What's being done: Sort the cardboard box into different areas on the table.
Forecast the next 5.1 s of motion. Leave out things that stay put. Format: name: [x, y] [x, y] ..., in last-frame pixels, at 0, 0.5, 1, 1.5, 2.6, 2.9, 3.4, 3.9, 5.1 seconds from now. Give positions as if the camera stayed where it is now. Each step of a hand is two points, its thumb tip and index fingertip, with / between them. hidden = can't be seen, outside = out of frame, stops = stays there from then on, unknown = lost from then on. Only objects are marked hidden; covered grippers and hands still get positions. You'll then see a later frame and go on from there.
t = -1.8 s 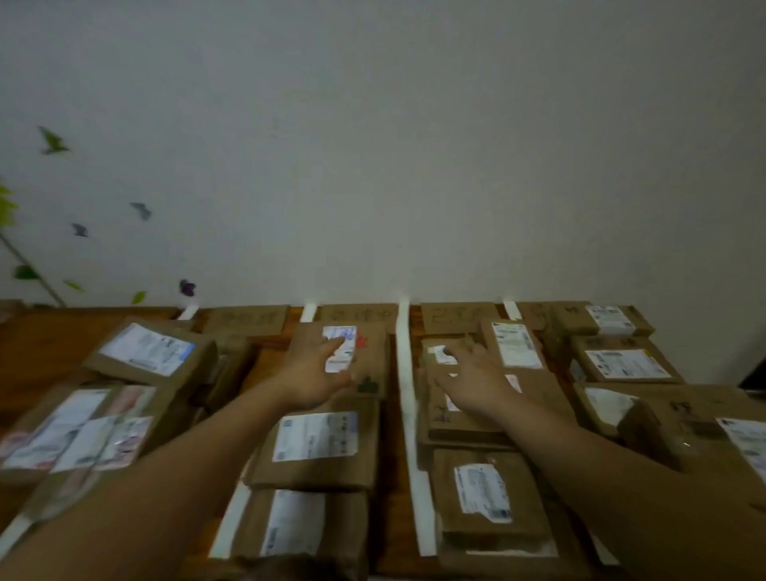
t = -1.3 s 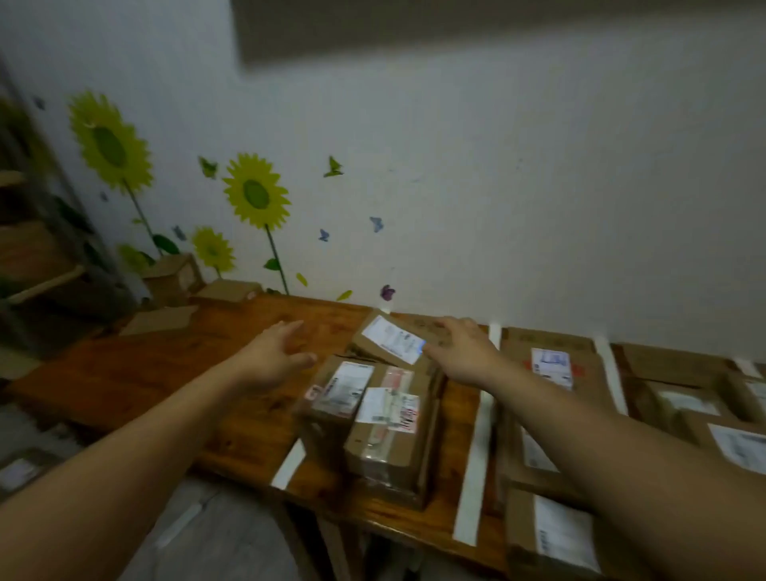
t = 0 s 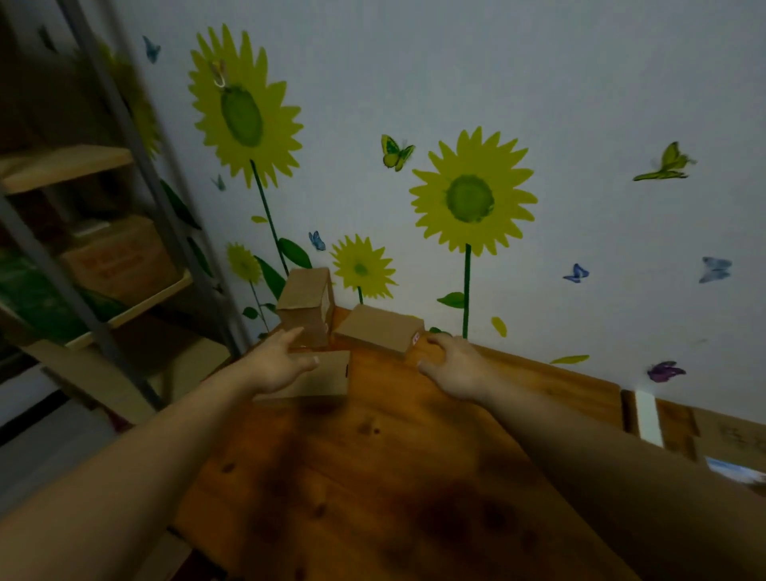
flat cardboard box with white label and two red-edged stickers: [311, 376] [311, 376] [313, 370] [353, 328] [602, 431] outside outside outside outside
left hand: [320, 356]/[299, 325] [284, 353]/[279, 341] [281, 373]/[277, 358] [295, 314]/[301, 303] [517, 406]/[534, 365] [648, 509]/[678, 485] outside outside outside
right hand: [413, 358]/[426, 333] [345, 353]/[357, 342] [329, 382]/[351, 367] [377, 326]/[395, 321] [674, 507]/[737, 476] outside outside outside outside

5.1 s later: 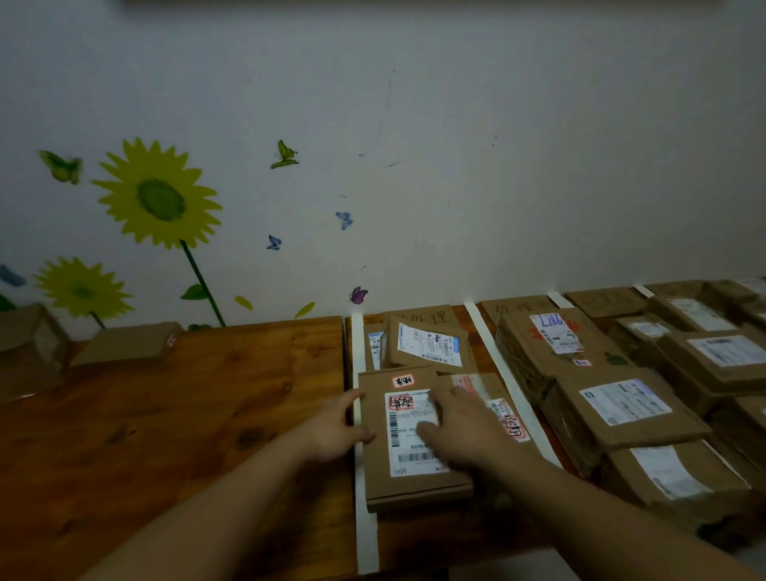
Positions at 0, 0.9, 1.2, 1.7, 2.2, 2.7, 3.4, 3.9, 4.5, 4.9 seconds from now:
flat cardboard box with white label and two red-edged stickers: [409, 435] [397, 412] stops
flat cardboard box with white label and one red-edged sticker: [126, 345] [126, 345] [126, 345] [129, 345] [136, 343] [72, 325] [225, 333] outside outside outside
left hand: [375, 425]/[364, 381] outside [18, 360]/[14, 338] [101, 357]/[93, 344] [91, 357]/[92, 342] outside [176, 310]/[184, 262] [658, 525]/[653, 431] outside outside
right hand: [412, 419]/[422, 388] [79, 369]/[119, 343] [98, 343]/[122, 327] [138, 366]/[150, 343] [151, 342]/[169, 319] [107, 313]/[125, 276] [259, 362]/[308, 315] outside outside outside

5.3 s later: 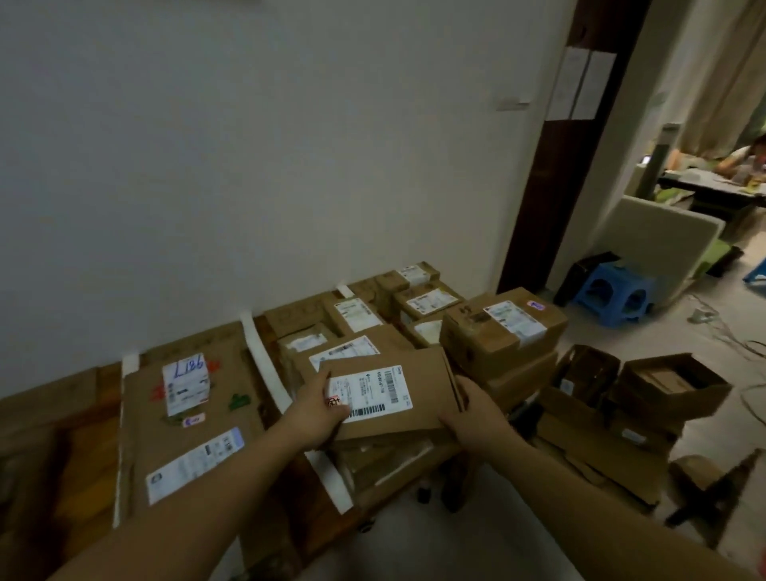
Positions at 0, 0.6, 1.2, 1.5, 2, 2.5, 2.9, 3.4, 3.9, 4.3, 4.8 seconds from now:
flat cardboard box with white label and one red-edged sticker: [390, 397] [355, 425] [344, 454] [340, 444] [355, 413] stops
left hand: [351, 404]/[329, 360] [356, 422]/[340, 402] [368, 437]/[349, 419] [367, 420]/[347, 402] [202, 461]/[159, 430] unknown
right hand: [437, 401]/[438, 379] [432, 396]/[420, 369] [445, 408]/[431, 383] [438, 404]/[424, 383] [319, 391]/[304, 373] outside outside unknown

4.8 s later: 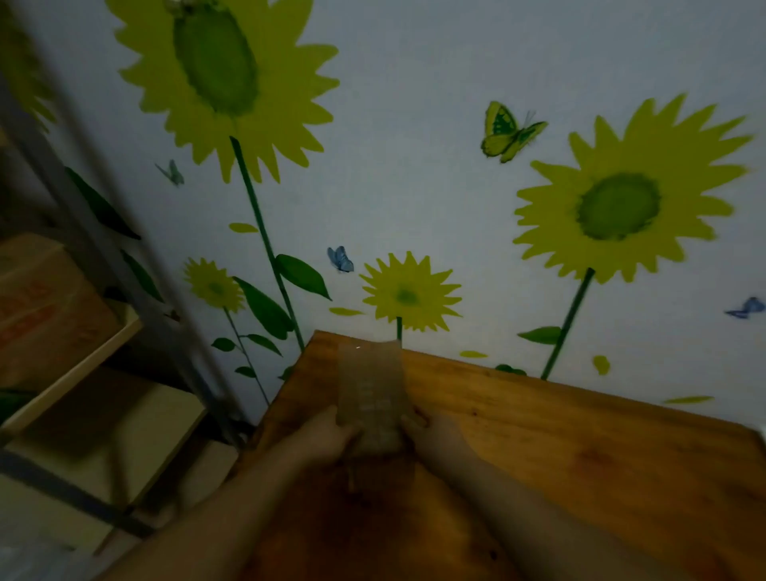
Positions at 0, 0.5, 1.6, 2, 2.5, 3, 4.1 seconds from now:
thick taped cardboard box with white label and blue-lettered sticker: [372, 398] [500, 423] outside outside hidden hidden hidden
left hand: [362, 415]/[360, 407] [457, 452]/[467, 427] outside unknown
right hand: [396, 410]/[393, 405] [512, 511]/[539, 478] outside unknown

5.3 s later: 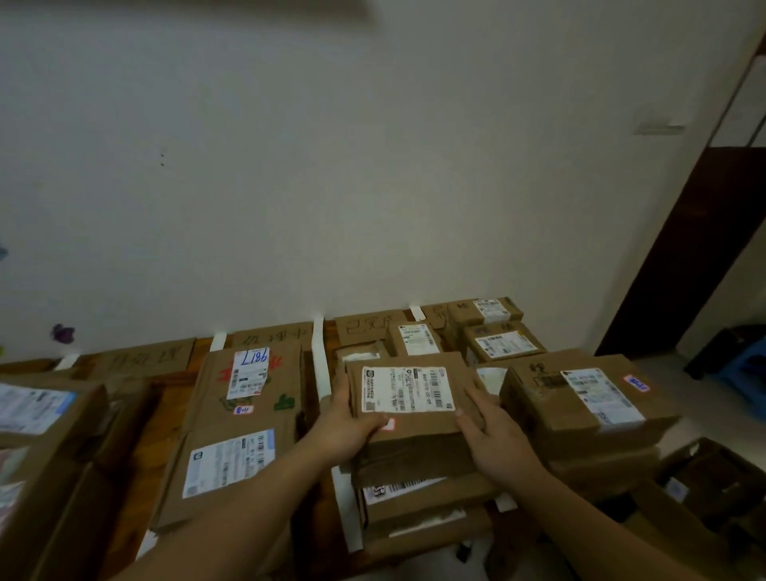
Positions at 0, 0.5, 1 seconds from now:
thick taped cardboard box with white label and blue-lettered sticker: [409, 411] [423, 393] [424, 389]
left hand: [387, 416]/[365, 367] [407, 396]/[381, 365] [407, 388]/[382, 362]
right hand: [455, 403]/[466, 374] [461, 385]/[459, 362] [455, 373]/[453, 358]

